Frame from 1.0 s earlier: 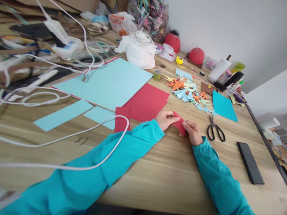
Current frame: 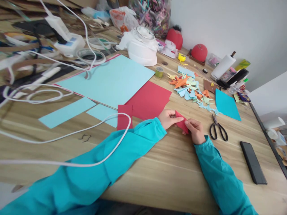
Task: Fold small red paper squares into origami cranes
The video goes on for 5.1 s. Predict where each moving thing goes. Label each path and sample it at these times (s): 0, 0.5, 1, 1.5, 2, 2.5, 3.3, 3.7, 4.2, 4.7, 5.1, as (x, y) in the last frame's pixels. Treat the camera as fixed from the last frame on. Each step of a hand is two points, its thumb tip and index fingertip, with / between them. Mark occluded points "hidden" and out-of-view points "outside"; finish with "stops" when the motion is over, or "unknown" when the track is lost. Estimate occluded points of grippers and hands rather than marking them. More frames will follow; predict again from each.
left hand: (186, 119)/(184, 119) (185, 116)/(183, 117) (186, 119)/(183, 117) (185, 121)/(182, 118) (185, 125)/(180, 123) (185, 125)/(181, 124) (187, 126)/(181, 122) (185, 125)/(181, 122) (184, 127)/(182, 121) (185, 121)/(182, 120) (185, 123)/(182, 120)
right hand: (185, 121)/(184, 128) (187, 122)/(185, 119) (186, 124)/(182, 122) (185, 124)/(184, 123) (187, 121)/(188, 122) (186, 121)/(188, 121) (185, 119)/(185, 124) (185, 119)/(184, 124) (185, 118)/(185, 124) (185, 119)/(183, 122) (184, 119)/(183, 121)

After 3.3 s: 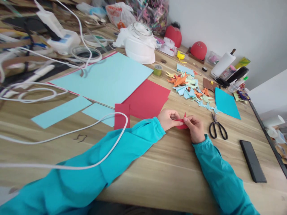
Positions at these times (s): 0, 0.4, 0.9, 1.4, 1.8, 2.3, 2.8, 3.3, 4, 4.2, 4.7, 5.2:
left hand: (186, 124)/(180, 121) (184, 124)/(180, 121) (183, 126)/(181, 120) (184, 120)/(181, 118) (185, 122)/(181, 119) (184, 121)/(181, 118) (184, 122)/(180, 117) (184, 115)/(182, 111) (184, 122)/(183, 113) (183, 122)/(183, 112) (183, 123)/(183, 113) (185, 122)/(182, 109)

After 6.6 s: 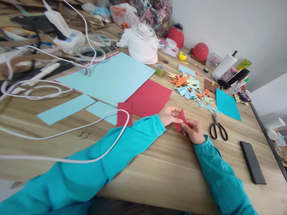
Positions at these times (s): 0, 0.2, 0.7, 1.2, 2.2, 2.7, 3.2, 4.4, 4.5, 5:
small red origami piece: (181, 119) (181, 119) (181, 119) (180, 119) (187, 117) (190, 120) (188, 123) stops
left hand: (187, 122)/(183, 114) (187, 122)/(183, 114) (187, 123)/(184, 117) (188, 122)/(184, 117) (180, 121)/(186, 120) (185, 124)/(188, 123) (187, 119)/(184, 119) (186, 117)/(181, 116) (186, 117)/(182, 116) (185, 118)/(182, 122)
right hand: (181, 124)/(180, 129) (181, 124)/(181, 129) (181, 124)/(182, 128) (182, 123)/(182, 128) (194, 115)/(187, 119) (187, 118)/(185, 120) (187, 119)/(184, 120) (183, 121)/(182, 125) stops

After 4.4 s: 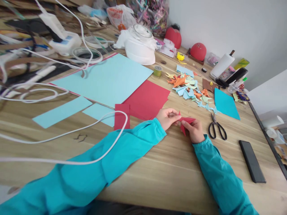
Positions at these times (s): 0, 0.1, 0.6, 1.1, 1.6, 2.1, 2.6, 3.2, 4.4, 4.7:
left hand: (184, 117)/(180, 116) (185, 117)/(180, 117) (184, 118)/(180, 123) (184, 117)/(181, 123) (186, 121)/(182, 124) (187, 121)/(182, 124) (186, 121)/(182, 124) (186, 119)/(181, 125) (186, 119)/(182, 123) (186, 119)/(182, 123)

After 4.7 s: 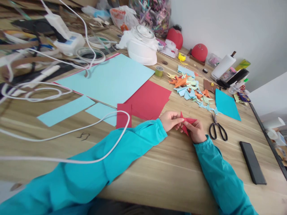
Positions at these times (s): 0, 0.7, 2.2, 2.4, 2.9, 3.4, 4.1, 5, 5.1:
left hand: (188, 120)/(183, 123) (187, 122)/(184, 123) (187, 119)/(182, 115) (186, 121)/(184, 121) (185, 123)/(184, 125) (186, 123)/(183, 127) (185, 114)/(185, 118) (184, 122)/(187, 116) (185, 125)/(188, 119)
right hand: (184, 122)/(180, 125) (184, 122)/(183, 123) (188, 118)/(188, 122) (187, 118)/(187, 121) (184, 120)/(184, 124) (185, 120)/(185, 125) (187, 118)/(186, 121) stops

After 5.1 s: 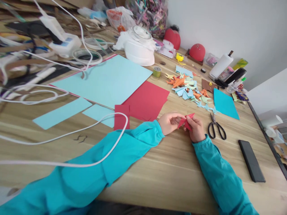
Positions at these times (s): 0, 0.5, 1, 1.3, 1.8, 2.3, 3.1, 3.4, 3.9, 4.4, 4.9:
small red origami piece: (186, 121) (182, 116) (183, 116) (183, 116) (181, 116) (182, 117) (181, 117) (181, 117) stops
left hand: (184, 125)/(186, 119) (181, 115)/(176, 113) (180, 116)/(183, 117) (182, 118)/(183, 118) (184, 120)/(180, 119) (182, 117)/(183, 115) (183, 116)/(181, 113) (183, 116)/(181, 114) (183, 117)/(181, 114) (185, 120)/(183, 117) (182, 119)/(183, 117)
right hand: (186, 117)/(184, 120) (185, 120)/(181, 119) (183, 119)/(180, 116) (182, 121)/(180, 116) (178, 127)/(178, 117) (182, 123)/(185, 113) (184, 121)/(182, 115) (185, 120)/(183, 112) (183, 122)/(183, 114) (185, 121)/(184, 119) (182, 122)/(183, 119)

